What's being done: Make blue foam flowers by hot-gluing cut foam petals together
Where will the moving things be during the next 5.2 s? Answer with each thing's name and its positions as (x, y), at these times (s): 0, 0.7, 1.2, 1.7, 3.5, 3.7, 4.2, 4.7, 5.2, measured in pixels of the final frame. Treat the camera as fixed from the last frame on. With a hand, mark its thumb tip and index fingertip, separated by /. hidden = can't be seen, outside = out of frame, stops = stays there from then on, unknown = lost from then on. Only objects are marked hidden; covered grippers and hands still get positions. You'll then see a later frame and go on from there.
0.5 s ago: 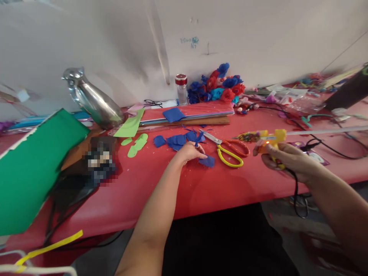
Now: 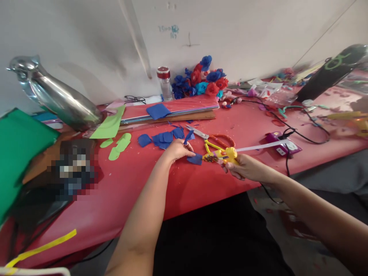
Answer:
yellow hot glue gun: (227, 156) (224, 156) (224, 153) (225, 153) (233, 127) stops
partly assembled blue foam flower: (188, 138) (190, 140) (190, 140) (190, 140) (185, 135) (176, 126) (174, 120) (182, 121) (182, 122)
blue foam petal: (195, 159) (196, 158) (196, 159) (196, 159) (190, 136) (187, 130) (192, 116) (190, 118) (188, 119)
left hand: (194, 156)/(194, 154) (194, 159)/(195, 156) (194, 159)/(195, 155) (194, 159)/(194, 155) (179, 141)/(186, 133) (179, 132)/(179, 127) (180, 125)/(180, 130) (185, 129)/(183, 131) (187, 129)/(184, 132)
right hand: (220, 165)/(226, 170) (217, 165)/(224, 170) (216, 163)/(224, 168) (217, 162)/(223, 166) (186, 139)/(188, 141) (190, 130)/(188, 130) (195, 113)/(198, 119) (191, 116)/(192, 120) (189, 118)/(191, 123)

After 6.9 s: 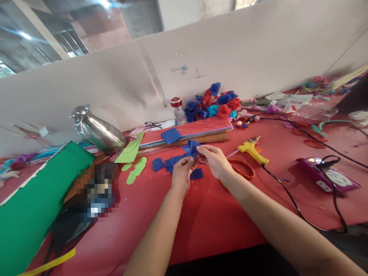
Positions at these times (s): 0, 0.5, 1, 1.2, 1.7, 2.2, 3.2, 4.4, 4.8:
right hand: (196, 147)/(197, 153) (198, 152)/(196, 153) (193, 155)/(195, 154) (192, 154)/(194, 154) (191, 154)/(193, 153) (193, 153)/(194, 153) (191, 156)/(190, 153) (191, 156)/(191, 155) (189, 159)/(191, 157)

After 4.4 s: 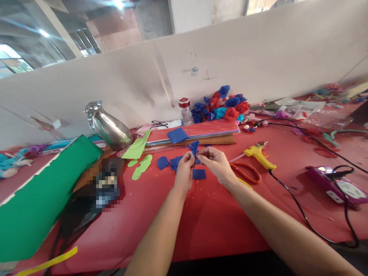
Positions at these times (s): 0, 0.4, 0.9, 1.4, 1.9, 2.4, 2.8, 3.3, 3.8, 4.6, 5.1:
partly assembled blue foam flower: (194, 148) (196, 147) (196, 148) (198, 149) (197, 150) (201, 152) (203, 155) (200, 156) (198, 155) (196, 154) (201, 154)
right hand: (197, 156)/(198, 155) (196, 158)/(198, 157) (199, 158)/(198, 158) (200, 157)/(199, 158) (198, 156)/(198, 156) (209, 146)/(207, 150) (207, 154)/(206, 155) (201, 152)/(204, 155) (202, 151)/(203, 148) (199, 157)/(198, 152) (203, 149)/(204, 153)

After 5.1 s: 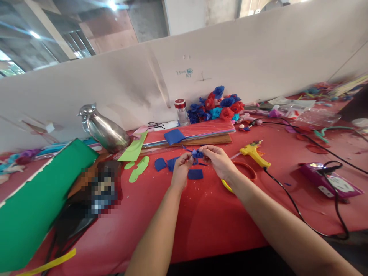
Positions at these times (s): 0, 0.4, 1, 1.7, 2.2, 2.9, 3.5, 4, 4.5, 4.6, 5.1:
partly assembled blue foam flower: (197, 155) (203, 160) (207, 165) (198, 159) (193, 156) (192, 152) (193, 152) (194, 153) (196, 156) stops
left hand: (195, 156)/(195, 159) (201, 161)/(199, 163) (204, 167)/(202, 169) (200, 161)/(200, 159) (194, 157)/(194, 156) (191, 152)/(193, 152) (191, 153)/(193, 155) (194, 154)/(195, 155) (197, 156)/(197, 158) (197, 156)/(197, 161) (198, 159)/(198, 162)
right hand: (199, 149)/(200, 153) (201, 154)/(199, 154) (200, 162)/(202, 166) (201, 147)/(202, 154) (195, 155)/(198, 159) (194, 156)/(196, 159) (194, 155)/(198, 157) (198, 150)/(200, 154) stops

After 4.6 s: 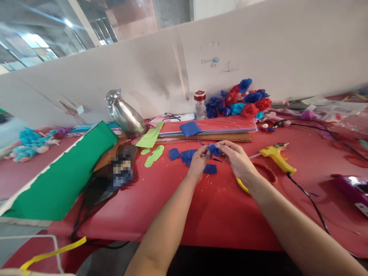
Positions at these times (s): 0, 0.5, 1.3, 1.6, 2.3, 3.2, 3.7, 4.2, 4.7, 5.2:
partly assembled blue foam flower: (213, 150) (215, 151) (218, 149) (218, 150) (196, 139) (196, 140) (196, 141) (196, 143) (189, 142) (187, 143)
blue foam petal: (210, 169) (210, 169) (210, 169) (210, 169) (210, 169) (212, 150) (212, 149) (212, 148) (208, 148) (206, 148)
left hand: (214, 150)/(213, 155) (214, 153)/(214, 156) (217, 152)/(215, 156) (217, 153)/(218, 152) (199, 143)/(196, 147) (209, 147)/(205, 146) (210, 153)/(207, 144) (211, 148)/(205, 152) (204, 145)/(199, 149) (203, 144)/(200, 150)
right hand: (216, 146)/(216, 149) (215, 146)/(217, 149) (219, 143)/(221, 146) (223, 139)/(223, 144) (212, 159)/(211, 159) (213, 153)/(214, 146) (215, 146)/(217, 145) (217, 144)/(218, 145) (219, 147)/(218, 144) (213, 152)/(209, 153)

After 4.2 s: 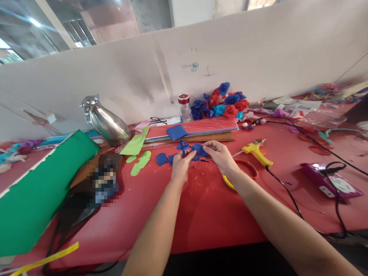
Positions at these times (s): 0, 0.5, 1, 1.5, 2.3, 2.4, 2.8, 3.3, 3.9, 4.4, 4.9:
partly assembled blue foam flower: (182, 146) (175, 147) (173, 148) (178, 147) (181, 146) (181, 146) (181, 147) (181, 147) (182, 146) (182, 146) (168, 148)
left hand: (197, 150)/(192, 154) (190, 148)/(186, 152) (189, 147)/(187, 154) (197, 151)/(194, 153) (197, 153)/(194, 155) (197, 152)/(194, 155) (196, 152)/(195, 155) (196, 153)/(195, 155) (199, 152)/(197, 154) (197, 153)/(195, 154) (181, 150)/(178, 154)
right hand: (202, 146)/(203, 147) (204, 149)/(203, 146) (199, 155)/(196, 155) (200, 154)/(197, 153) (199, 152)/(198, 152) (199, 152)/(198, 152) (199, 154)/(196, 153) (199, 153)/(197, 153) (200, 152)/(199, 152) (202, 151)/(200, 151) (207, 150)/(207, 150)

